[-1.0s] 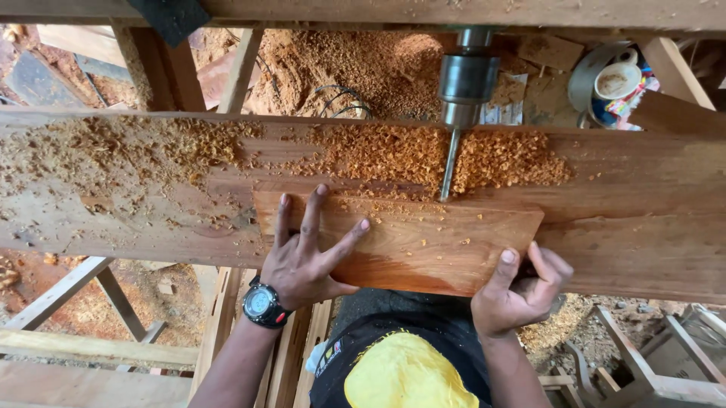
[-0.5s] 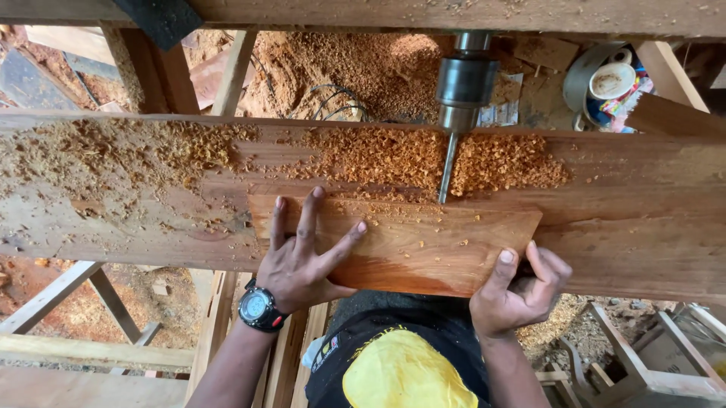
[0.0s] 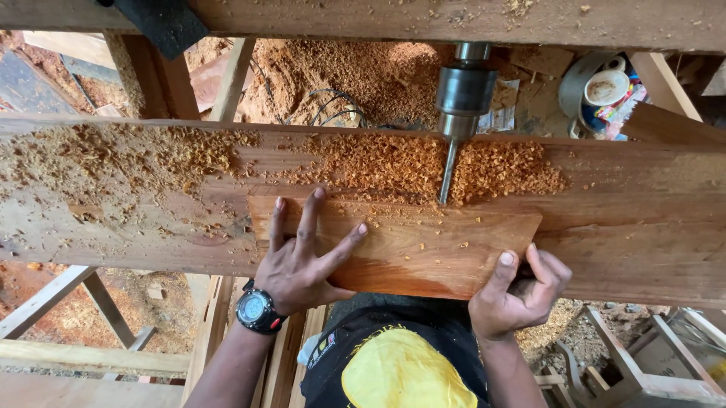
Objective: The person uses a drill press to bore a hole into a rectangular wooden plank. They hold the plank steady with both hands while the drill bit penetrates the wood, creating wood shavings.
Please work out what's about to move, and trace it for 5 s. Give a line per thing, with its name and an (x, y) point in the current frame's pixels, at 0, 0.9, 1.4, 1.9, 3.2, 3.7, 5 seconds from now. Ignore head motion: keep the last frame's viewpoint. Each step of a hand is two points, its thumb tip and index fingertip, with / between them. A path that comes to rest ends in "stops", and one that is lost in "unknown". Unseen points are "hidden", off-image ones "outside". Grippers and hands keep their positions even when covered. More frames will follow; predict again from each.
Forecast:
short reddish wooden plank: (397, 246) (397, 238) (390, 254) (384, 247) (385, 245) (386, 242) (392, 261)
left hand: (369, 301)/(364, 228) (369, 296)/(365, 219) (362, 309)/(359, 237) (352, 297)/(351, 229) (347, 301)/(351, 227) (355, 295)/(350, 224) (361, 299)/(372, 240)
right hand: (515, 256)/(529, 248) (516, 250)/(532, 243) (506, 271)/(520, 263) (503, 261)/(516, 254) (503, 256)/(515, 251) (507, 250)/(520, 244) (475, 273)/(518, 248)

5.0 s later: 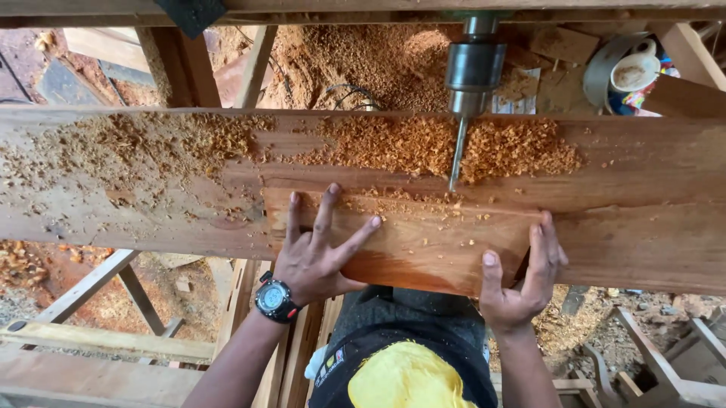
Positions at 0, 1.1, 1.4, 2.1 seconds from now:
left hand: (377, 280)/(387, 219) (383, 284)/(378, 211) (385, 287)/(378, 210) (375, 271)/(386, 205)
right hand: (490, 252)/(533, 226) (495, 245)/(530, 230) (496, 242)/(528, 229) (516, 234)/(527, 221)

